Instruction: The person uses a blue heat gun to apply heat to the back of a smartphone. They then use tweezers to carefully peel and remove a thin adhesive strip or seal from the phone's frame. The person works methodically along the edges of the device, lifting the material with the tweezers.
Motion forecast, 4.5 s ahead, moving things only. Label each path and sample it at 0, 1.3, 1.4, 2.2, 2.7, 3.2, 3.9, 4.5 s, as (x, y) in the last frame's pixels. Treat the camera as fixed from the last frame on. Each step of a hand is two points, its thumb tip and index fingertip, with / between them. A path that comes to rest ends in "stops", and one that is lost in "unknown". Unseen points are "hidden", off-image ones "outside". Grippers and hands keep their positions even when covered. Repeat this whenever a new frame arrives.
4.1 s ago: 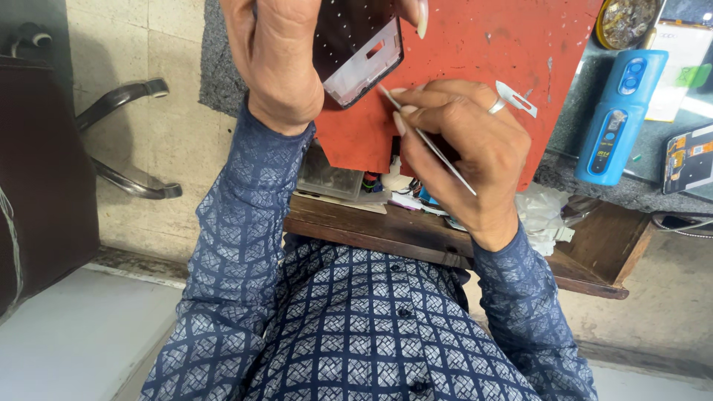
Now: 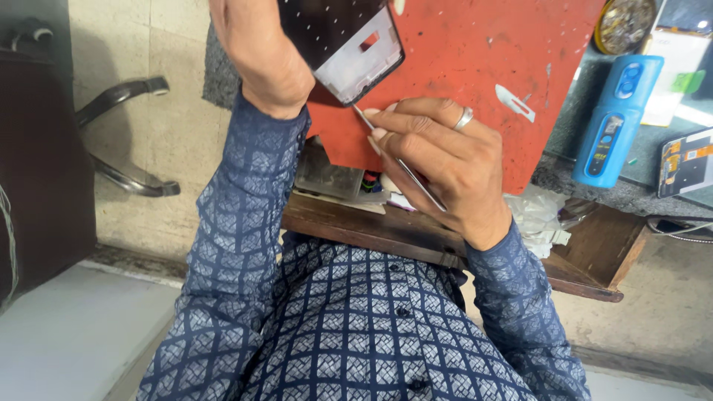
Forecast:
black smartphone frame: (341, 37) (317, 97) (318, 100) stops
thin metal tweezers: (399, 158) (409, 150) stops
left hand: (294, 16)/outside (215, 158)/(297, 78) (218, 159)/(299, 80) (231, 155)/(311, 76) (244, 149)/(318, 73) (263, 154)/(321, 75) (260, 155)/(318, 76) (251, 156)/(316, 77)
right hand: (376, 140)/(384, 144) (391, 130)/(398, 135) (389, 127)/(398, 133) (384, 135)/(388, 132) (389, 127)/(396, 131) stops

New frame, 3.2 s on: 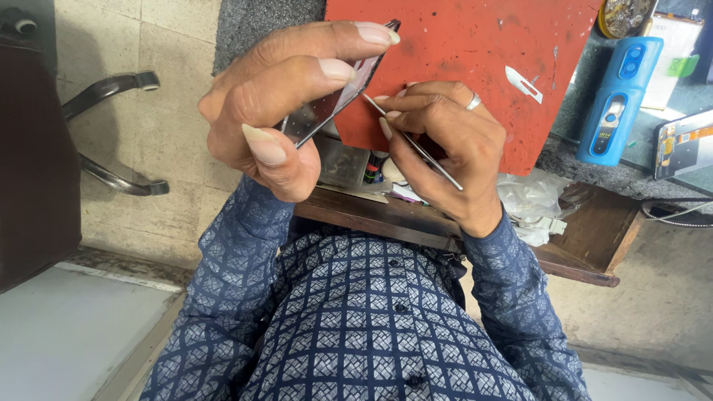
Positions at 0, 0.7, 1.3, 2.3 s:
left hand: (267, 148)/(327, 67) (264, 149)/(324, 67) (255, 150)/(321, 68) (241, 163)/(316, 75)

